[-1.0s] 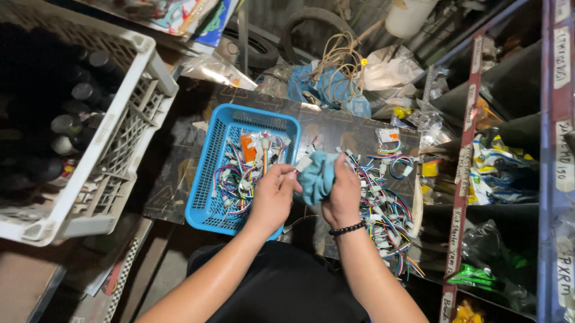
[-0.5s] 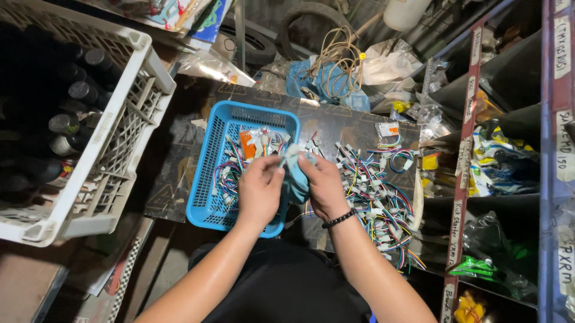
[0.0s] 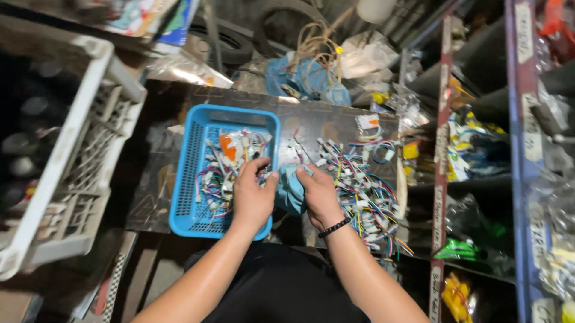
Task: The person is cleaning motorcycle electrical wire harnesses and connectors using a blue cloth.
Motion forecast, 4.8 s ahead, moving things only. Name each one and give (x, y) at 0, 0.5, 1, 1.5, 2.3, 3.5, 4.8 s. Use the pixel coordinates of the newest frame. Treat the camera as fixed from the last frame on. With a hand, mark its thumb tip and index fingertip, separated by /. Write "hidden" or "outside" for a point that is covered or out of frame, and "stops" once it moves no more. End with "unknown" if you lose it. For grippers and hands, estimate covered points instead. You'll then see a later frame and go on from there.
blue cloth: (289, 188) (345, 206) (353, 198) (343, 195) (336, 178) (266, 193) (276, 206)
yellow and black wire harness: hidden (347, 172) (346, 165) (343, 159) (319, 149) (240, 196) (255, 199)
left hand: (276, 176)/(269, 161) (333, 190)/(331, 179) (348, 180)/(343, 174) (341, 165)/(341, 159) (316, 155)/(319, 151) (250, 193)/(253, 192) (265, 198)/(267, 196)
right hand: (298, 166)/(292, 166) (359, 188)/(351, 187) (362, 178)/(356, 174) (352, 166)/(345, 161) (349, 160)/(341, 150) (264, 183)/(266, 185) (278, 194)/(271, 189)

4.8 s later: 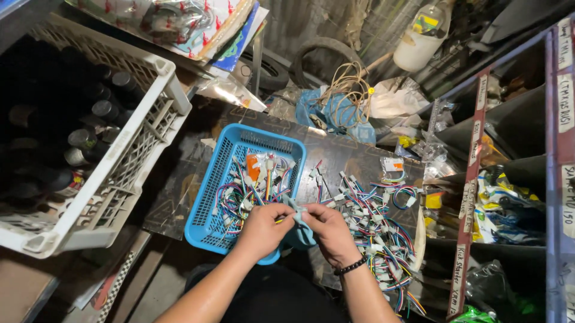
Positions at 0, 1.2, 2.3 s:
blue cloth: (299, 229) (306, 234) (306, 211)
yellow and black wire harness: (282, 219) (292, 225) (294, 225)
left hand: (291, 219)/(293, 217) (301, 224)/(302, 225) (306, 223)/(308, 220)
right hand: (303, 217)/(297, 211) (308, 218)/(308, 217) (315, 209)/(312, 208)

